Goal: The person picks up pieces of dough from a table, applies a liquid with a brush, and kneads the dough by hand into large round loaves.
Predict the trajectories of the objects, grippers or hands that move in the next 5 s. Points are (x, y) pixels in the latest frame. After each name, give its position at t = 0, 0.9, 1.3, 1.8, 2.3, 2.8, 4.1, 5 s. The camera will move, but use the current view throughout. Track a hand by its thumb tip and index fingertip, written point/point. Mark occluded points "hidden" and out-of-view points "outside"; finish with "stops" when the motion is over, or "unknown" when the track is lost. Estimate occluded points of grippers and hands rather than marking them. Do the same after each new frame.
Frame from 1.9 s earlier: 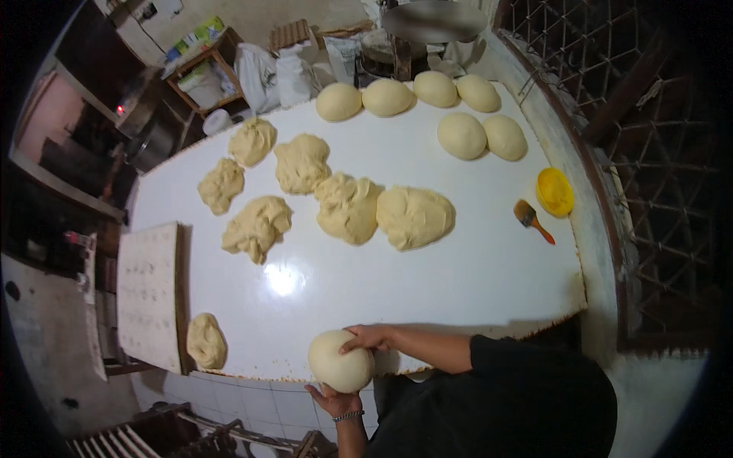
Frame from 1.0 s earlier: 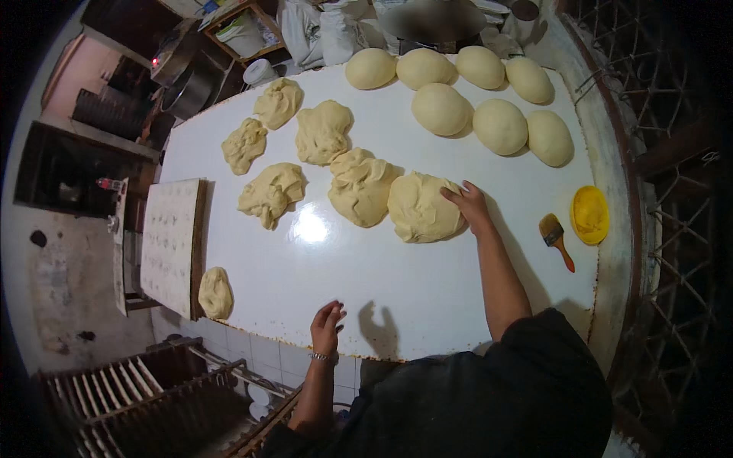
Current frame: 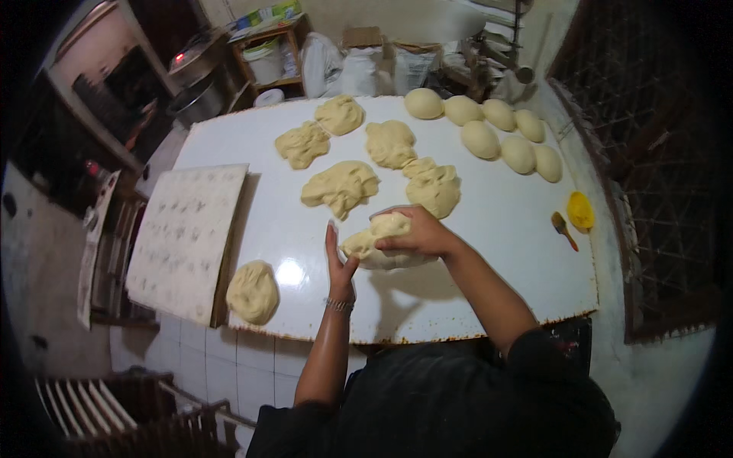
pale yellow dough piece: (385, 242) (397, 271) (367, 234) (391, 272) (364, 245) (386, 293) (377, 265) (398, 284)
left hand: (350, 252)/(338, 228) (374, 318)/(356, 309) (392, 265)/(370, 249) (324, 287)/(301, 282) (353, 249)/(362, 259) (354, 306)/(330, 301) (366, 232)/(350, 223) (381, 268)/(379, 281)
right hand: (378, 233)/(373, 215) (409, 254)/(413, 235) (390, 273)/(376, 231) (401, 250)/(411, 225) (364, 262)/(363, 247) (396, 282)/(399, 273) (394, 254)/(396, 241) (416, 260)/(409, 253)

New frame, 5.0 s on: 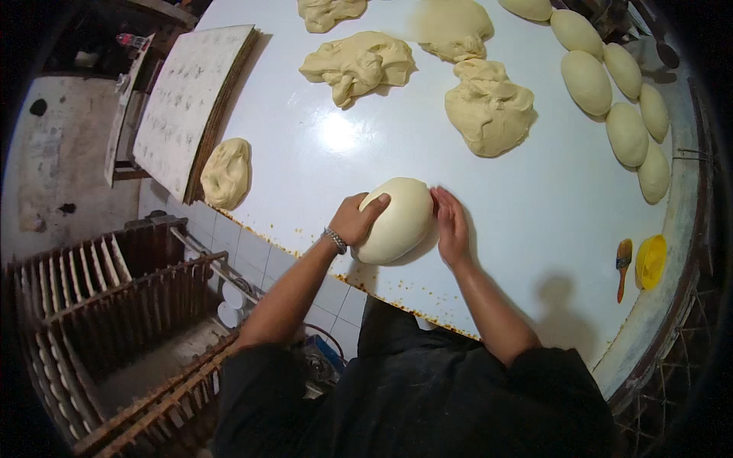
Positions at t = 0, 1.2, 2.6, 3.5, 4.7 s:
pale yellow dough piece: (395, 220) (413, 239) (433, 216) (441, 236) (393, 266)
left hand: (378, 193)/(376, 204) (404, 209)/(408, 193) (438, 180)/(443, 171) (438, 209)/(442, 201) (365, 266)/(353, 248)
right hand: (430, 204)/(430, 185) (429, 257)/(448, 240) (435, 202)/(446, 168) (442, 234)/(448, 201) (401, 252)/(393, 239)

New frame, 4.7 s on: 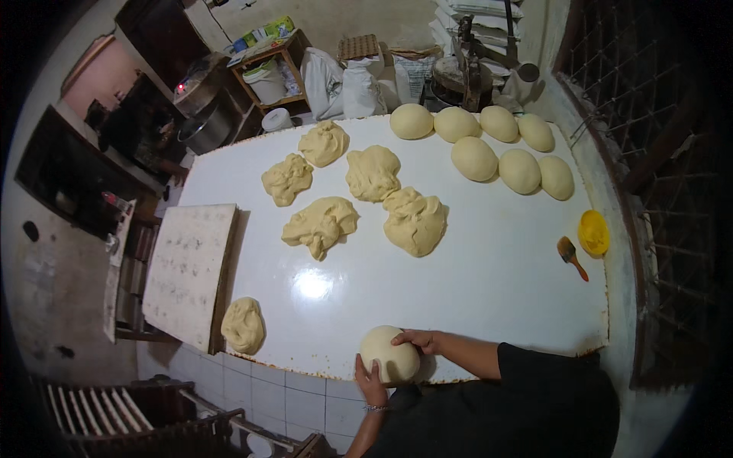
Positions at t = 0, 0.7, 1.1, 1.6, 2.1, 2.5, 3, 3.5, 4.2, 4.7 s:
pale yellow dough piece: (389, 354) (428, 158) stops
pale yellow dough piece: (415, 221) (417, 220) (457, 250) (408, 331) (378, 336) (393, 316) (348, 326) (383, 339) (362, 305) (382, 321)
left hand: (369, 361)/(357, 354) (398, 208)/(375, 214) (462, 287)/(465, 268) (357, 326)/(373, 316) (383, 354)/(376, 341) (357, 325)/(338, 312) (348, 323)/(346, 318) (366, 347)/(350, 327) (363, 321)/(354, 301) (354, 335)/(333, 309)
right hand: (390, 341)/(384, 338) (483, 239)/(489, 242) (512, 301)/(483, 305) (425, 325)/(408, 307) (404, 330)/(418, 327) (402, 286)/(419, 268) (347, 330)/(341, 293) (390, 325)/(401, 319) (349, 324)/(353, 293) (387, 295)/(396, 285)

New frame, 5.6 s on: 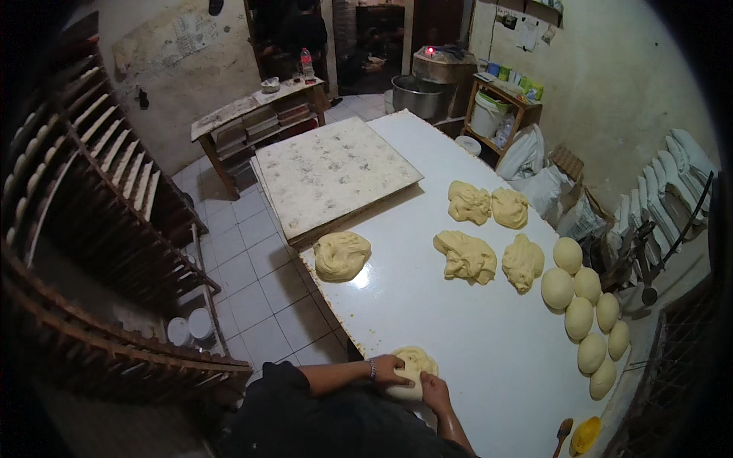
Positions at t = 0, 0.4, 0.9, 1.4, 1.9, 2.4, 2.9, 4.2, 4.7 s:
pale yellow dough piece: (411, 372) (458, 346) (475, 329) (454, 361) (485, 325) (448, 362) (449, 329) (441, 366) (438, 366)
left hand: (410, 376)/(403, 363) (434, 360)/(424, 340) (465, 349)/(459, 329) (427, 351)/(406, 331) (469, 316)/(466, 308) (449, 343)/(423, 331) (453, 322)/(452, 301) (450, 344)/(449, 342) (451, 341)/(454, 330)
right hand: (426, 367)/(421, 376) (477, 325)/(485, 323) (460, 348)/(482, 325) (470, 347)/(484, 345) (481, 330)/(491, 312) (466, 353)/(479, 355) (460, 313)/(462, 304) (463, 353)/(458, 349) (459, 362)/(469, 357)

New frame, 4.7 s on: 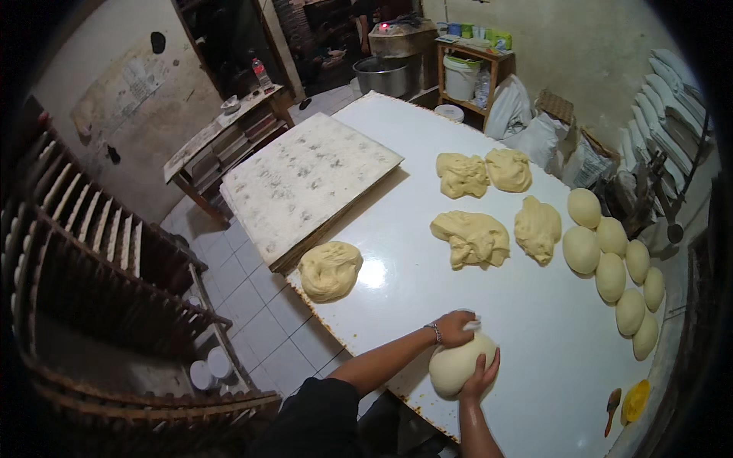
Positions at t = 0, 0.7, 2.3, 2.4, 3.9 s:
pale yellow dough piece: (462, 364) (469, 389) (470, 415) (468, 416) (577, 303)
left hand: (471, 335)/(474, 320) (488, 367)/(478, 365) (489, 404)/(484, 395) (488, 407)/(481, 397) (549, 283)/(531, 278)
right hand: (484, 357)/(495, 348) (490, 409)/(498, 396) (493, 418)/(502, 410) (490, 426)/(500, 418) (596, 299)/(593, 302)

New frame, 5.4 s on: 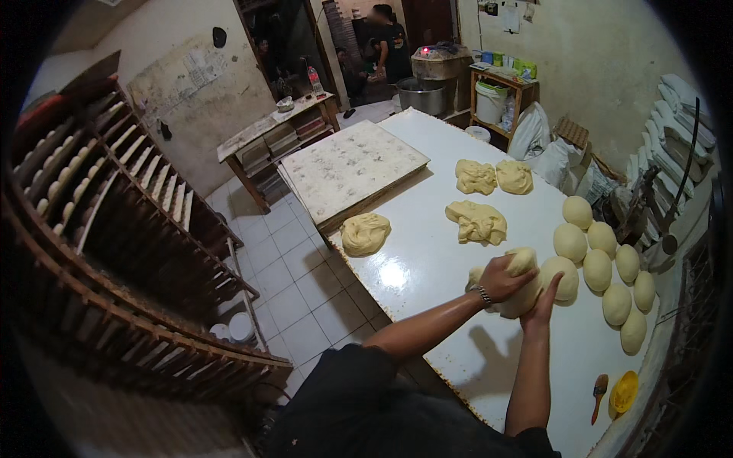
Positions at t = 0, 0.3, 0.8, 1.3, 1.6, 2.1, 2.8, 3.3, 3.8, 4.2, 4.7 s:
pale yellow dough piece: (512, 283) (529, 302) (486, 355) (495, 300) (467, 305) (480, 310) (450, 334) (456, 326) (482, 288) (463, 328) (462, 295)
left hand: (528, 272)/(524, 263) (484, 296)/(492, 288) (446, 299)/(433, 284) (486, 275)/(486, 279) (459, 321)/(450, 321) (431, 290)/(428, 282) (434, 346)/(426, 338) (437, 330)/(430, 313) (479, 328)/(472, 304) (467, 319)/(459, 298) (470, 266)/(473, 263)
right hand: (555, 275)/(530, 267) (551, 316)/(551, 310) (531, 367)/(551, 375) (490, 285)/(498, 267) (451, 322)/(464, 320) (524, 304)/(540, 307) (438, 347)/(447, 341) (464, 302)/(472, 286) (480, 297)/(492, 284) (482, 302)/(473, 315) (470, 271)/(479, 269)

